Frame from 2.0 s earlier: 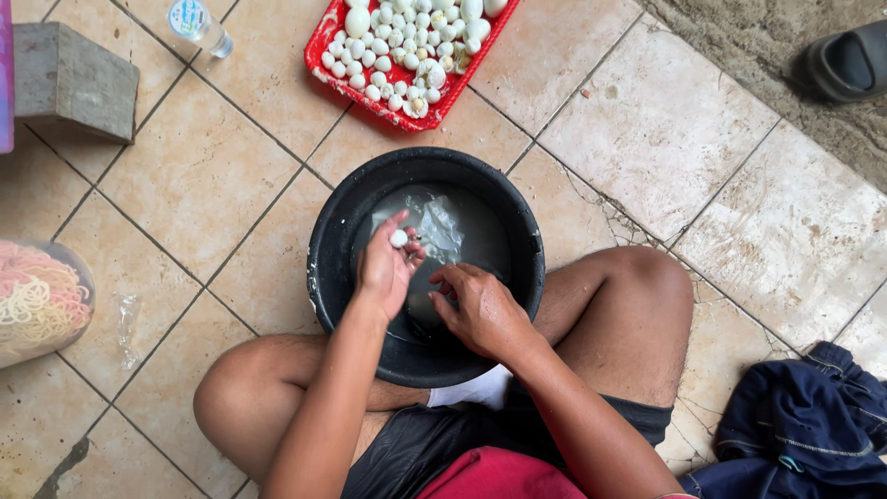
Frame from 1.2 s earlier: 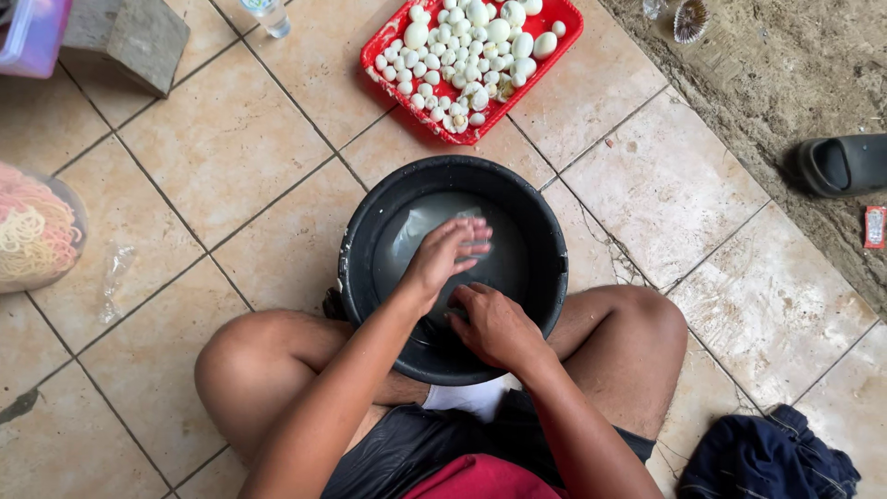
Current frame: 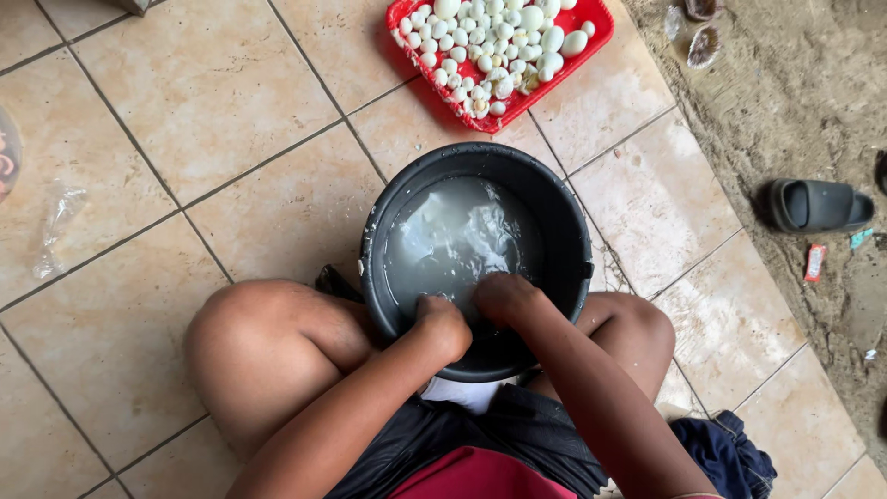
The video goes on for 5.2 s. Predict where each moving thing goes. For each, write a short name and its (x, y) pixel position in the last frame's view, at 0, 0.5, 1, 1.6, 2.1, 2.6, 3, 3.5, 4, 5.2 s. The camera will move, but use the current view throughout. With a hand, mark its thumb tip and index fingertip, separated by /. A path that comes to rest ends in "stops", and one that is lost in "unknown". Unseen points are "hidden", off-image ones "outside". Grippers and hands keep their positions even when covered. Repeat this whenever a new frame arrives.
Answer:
small quail egg: hidden hidden (490, 279) (500, 271) (500, 278) (506, 283) (507, 288) (489, 274) (494, 278) (502, 281)
left hand: (447, 346)/(446, 331) (441, 330)/(448, 291) (472, 267)/(484, 270) (499, 279)/(505, 255) (504, 294)/(505, 266) (505, 296)/(510, 270) (510, 295)/(516, 263) (487, 275)/(502, 257) (494, 285)/(502, 263) (489, 278)/(507, 262)
right hand: (489, 305)/(490, 309) (483, 343)/(473, 334) (494, 297)/(493, 273) (508, 283)/(516, 268) (513, 287)/(517, 274) (517, 292)/(521, 282) (522, 284)/(520, 283) (527, 275)/(527, 269) (511, 283)/(516, 277) (521, 283)/(519, 277)

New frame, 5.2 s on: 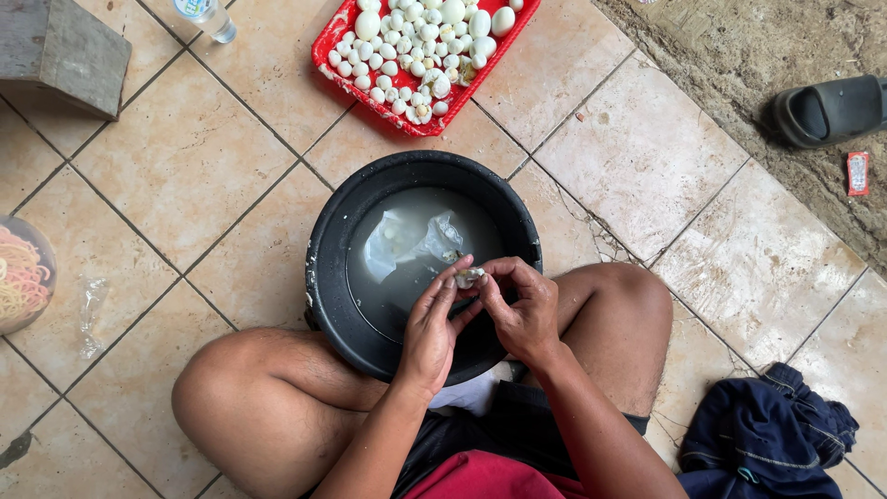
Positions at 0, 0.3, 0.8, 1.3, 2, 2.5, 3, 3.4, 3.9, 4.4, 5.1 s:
small quail egg: (464, 279) (459, 273) (447, 273) (458, 271) (448, 277) (442, 289) (446, 297) hidden hidden hidden hidden
left hand: (449, 279)/(470, 259) (455, 278)/(469, 257) (439, 276)/(453, 259) (443, 277)/(467, 258) (448, 282)/(459, 276) (435, 291)/(451, 281) (442, 300)/(459, 286) (419, 288)/(417, 281) (420, 276)/(433, 261) (338, 104)/(363, 100) (418, 326)/(412, 330)
right hand: (481, 277)/(480, 272) (487, 273)/(488, 268) (463, 284)/(470, 267) (469, 287)/(474, 277) (461, 284)/(465, 270) (476, 286)/(475, 271) (475, 277)/(478, 274) (471, 275)/(472, 271) (465, 282)/(466, 276) (465, 280)/(466, 274) (461, 313)/(460, 310)

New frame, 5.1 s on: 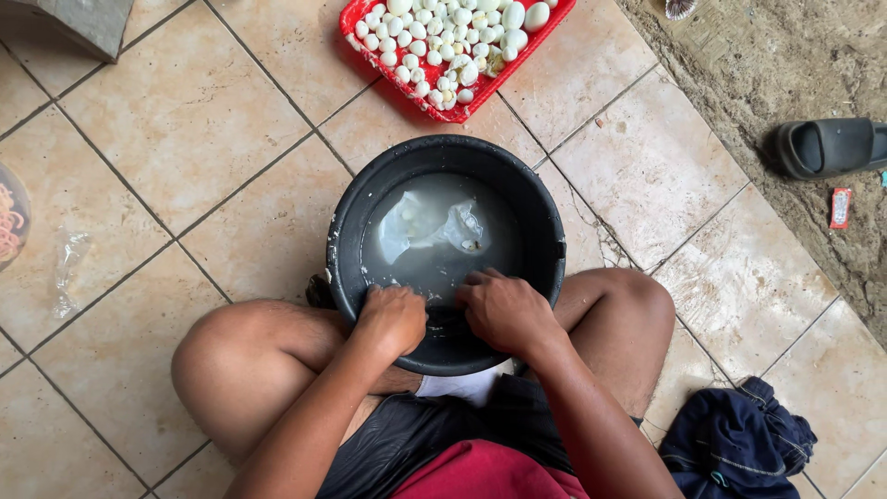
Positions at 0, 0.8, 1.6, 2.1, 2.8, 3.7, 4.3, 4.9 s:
small quail egg: hidden hidden hidden hidden hidden (440, 334) (451, 271) (464, 264)
left hand: (418, 314)/(411, 318) (433, 341)/(442, 337) (436, 329)/(419, 322) (430, 317)/(422, 319) (404, 301)/(406, 307) (410, 304)/(410, 311) (449, 249)/(453, 237) (469, 266)/(473, 257)
right hand: (469, 304)/(467, 302) (450, 297)/(448, 292) (463, 301)/(452, 277) (455, 342)/(453, 338) (437, 307)/(431, 299) (442, 341)/(433, 329) (449, 284)/(450, 262) (463, 280)/(465, 249)

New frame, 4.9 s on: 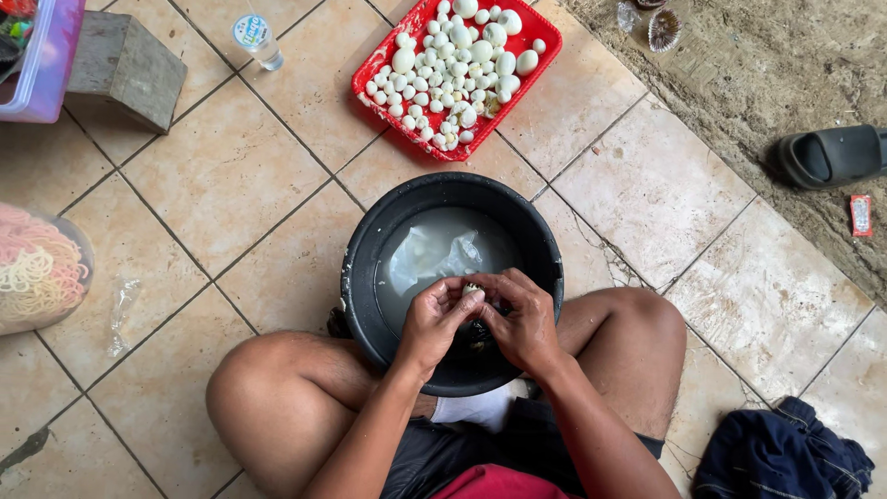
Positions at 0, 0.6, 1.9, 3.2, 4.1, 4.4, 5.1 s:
small quail egg: (471, 291) (474, 299) (467, 299) (461, 295) (469, 293) (460, 299) (449, 288)
left hand: (476, 293)/(481, 285) (469, 298)/(481, 288) (467, 302)/(474, 276) (466, 306)/(456, 286) (458, 303)/(462, 282) (454, 296)/(459, 286) (436, 291)/(447, 276)
right hand: (470, 306)/(470, 277) (474, 311)/(469, 281) (480, 302)/(482, 290) (477, 303)/(479, 291) (493, 286)/(495, 285) (492, 293)/(494, 292) (474, 298)/(480, 278)

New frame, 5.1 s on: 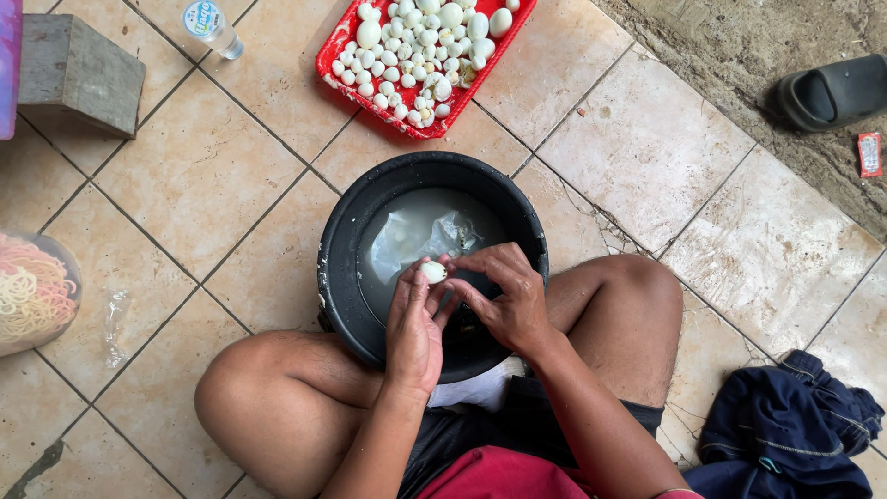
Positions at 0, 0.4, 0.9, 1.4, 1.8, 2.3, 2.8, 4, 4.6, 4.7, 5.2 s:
small quail egg: (432, 272) (450, 276) (450, 282) (456, 290) (435, 274) (449, 280) (433, 283) (413, 215) hidden hidden hidden
left hand: (419, 275)/(430, 258) (433, 279)/(453, 262) (442, 285)/(455, 263) (446, 286)/(457, 273) (427, 277)/(428, 257) (441, 282)/(442, 265) (430, 268)/(456, 273) (398, 195)/(414, 186) (439, 248)/(450, 250) (448, 289)/(452, 287) (431, 311)/(414, 276)
right hand: (456, 280)/(460, 260) (466, 278)/(471, 272) (484, 261)/(490, 262) (509, 252)/(510, 252) (450, 288)/(458, 274) (466, 279)/(472, 272) (483, 259)/(490, 257) (470, 262)/(478, 260) (463, 272)/(473, 266) (464, 271)/(474, 264) (456, 315)/(450, 299)

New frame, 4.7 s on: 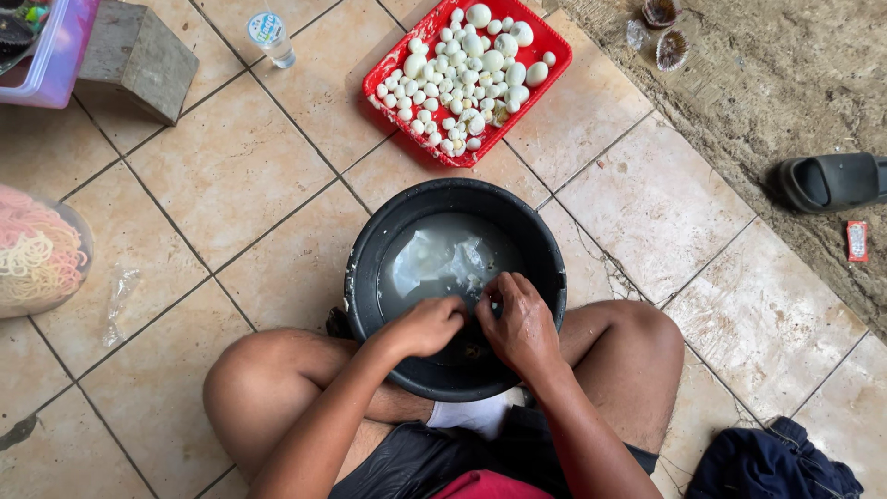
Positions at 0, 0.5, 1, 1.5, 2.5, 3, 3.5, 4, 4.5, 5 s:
left hand: (458, 314)/(460, 312) (437, 333)/(425, 296) (431, 333)/(430, 305) (434, 337)/(429, 306) (432, 332)/(428, 304) (444, 322)/(435, 292) (480, 284)/(484, 286) (470, 291)/(479, 290) (476, 288)/(485, 273) (482, 300)/(476, 285)
right hand: (483, 297)/(492, 292) (467, 339)/(462, 324) (459, 361)/(449, 355) (452, 366)/(446, 355) (445, 361)/(444, 355) (457, 357)/(447, 355) (477, 302)/(481, 274) (478, 307)/(488, 284) (484, 300)/(489, 283) (493, 300)/(497, 290)

